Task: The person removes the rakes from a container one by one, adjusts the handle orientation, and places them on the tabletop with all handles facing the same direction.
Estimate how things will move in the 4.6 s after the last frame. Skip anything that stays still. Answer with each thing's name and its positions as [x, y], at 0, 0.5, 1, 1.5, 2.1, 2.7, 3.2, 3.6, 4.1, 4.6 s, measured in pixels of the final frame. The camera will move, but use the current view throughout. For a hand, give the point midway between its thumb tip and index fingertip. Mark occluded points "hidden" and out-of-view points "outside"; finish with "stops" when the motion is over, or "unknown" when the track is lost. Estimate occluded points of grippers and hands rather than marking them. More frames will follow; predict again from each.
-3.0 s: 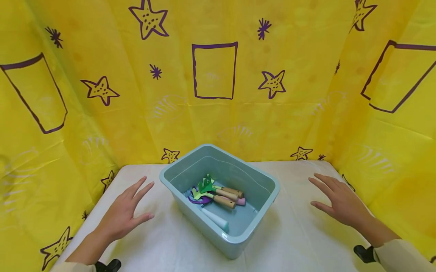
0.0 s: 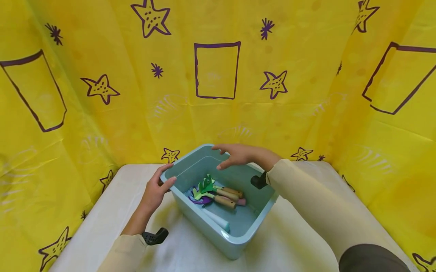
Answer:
light green rake with wooden handle: [215, 198] [215, 198] [215, 198] [215, 198] [213, 197] [208, 195] [206, 184] [210, 170] [224, 155] [251, 145]
right hand: [212, 159] [201, 167] [200, 183] [206, 194] [210, 203] [209, 199] [207, 190] [211, 177] [227, 163] [254, 153]

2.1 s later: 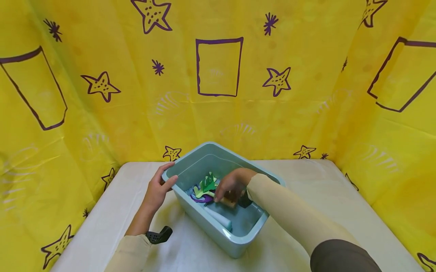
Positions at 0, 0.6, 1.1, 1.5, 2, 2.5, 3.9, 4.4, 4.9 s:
light green rake with wooden handle: [215, 196] [210, 194] [208, 183] [212, 169] [227, 154] [254, 144] [290, 184] [289, 188] [290, 188]
right hand: [212, 201] [211, 198] [209, 189] [213, 176] [229, 162] [256, 152] [291, 190] [289, 193] [294, 200]

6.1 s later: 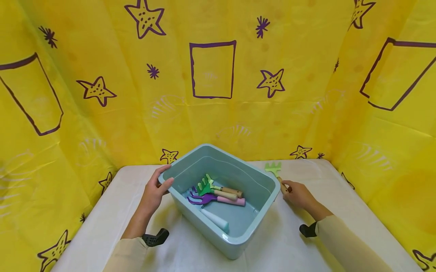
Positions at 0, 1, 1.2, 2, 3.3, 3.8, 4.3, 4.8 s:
right hand: [283, 191] [282, 174] [281, 164] [248, 129] [202, 162] [205, 183] [209, 198] [211, 190]

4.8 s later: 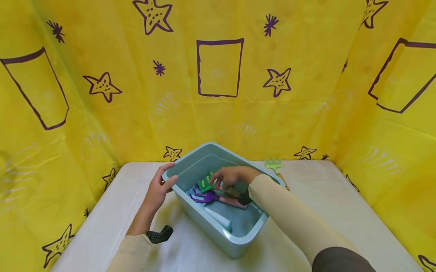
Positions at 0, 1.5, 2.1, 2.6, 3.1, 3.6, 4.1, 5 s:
dark green rake with pale wooden handle: [218, 186] [209, 178] [211, 164] [231, 147] [259, 145] [280, 159] [291, 178] [300, 183]
right hand: [215, 189] [209, 185] [212, 172] [233, 156] [259, 154] [280, 169] [291, 186] [301, 190]

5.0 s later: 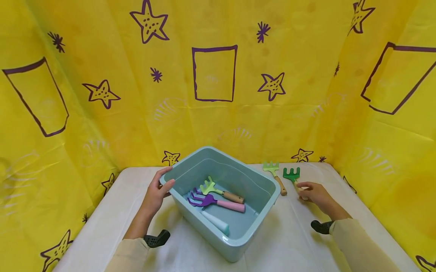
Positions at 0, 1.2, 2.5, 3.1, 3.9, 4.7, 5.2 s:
dark green rake with pale wooden handle: [296, 184] [298, 183] [292, 175] stops
right hand: [297, 191] [303, 197] [297, 178] [288, 153] [254, 129] [213, 148] [203, 161]

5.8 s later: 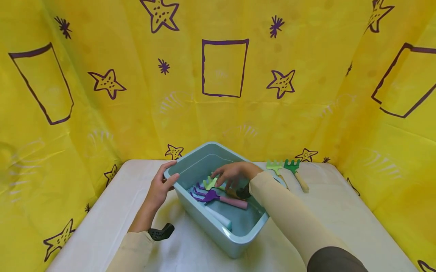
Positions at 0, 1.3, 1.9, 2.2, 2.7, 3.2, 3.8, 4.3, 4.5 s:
purple rake with pink handle: [219, 198] [219, 200] [218, 192] [218, 192] [220, 194] [213, 185] [219, 165] [232, 151] [241, 144]
right hand: [211, 184] [215, 205] [215, 194] [217, 195] [221, 198] [217, 189] [222, 167] [234, 152] [245, 147]

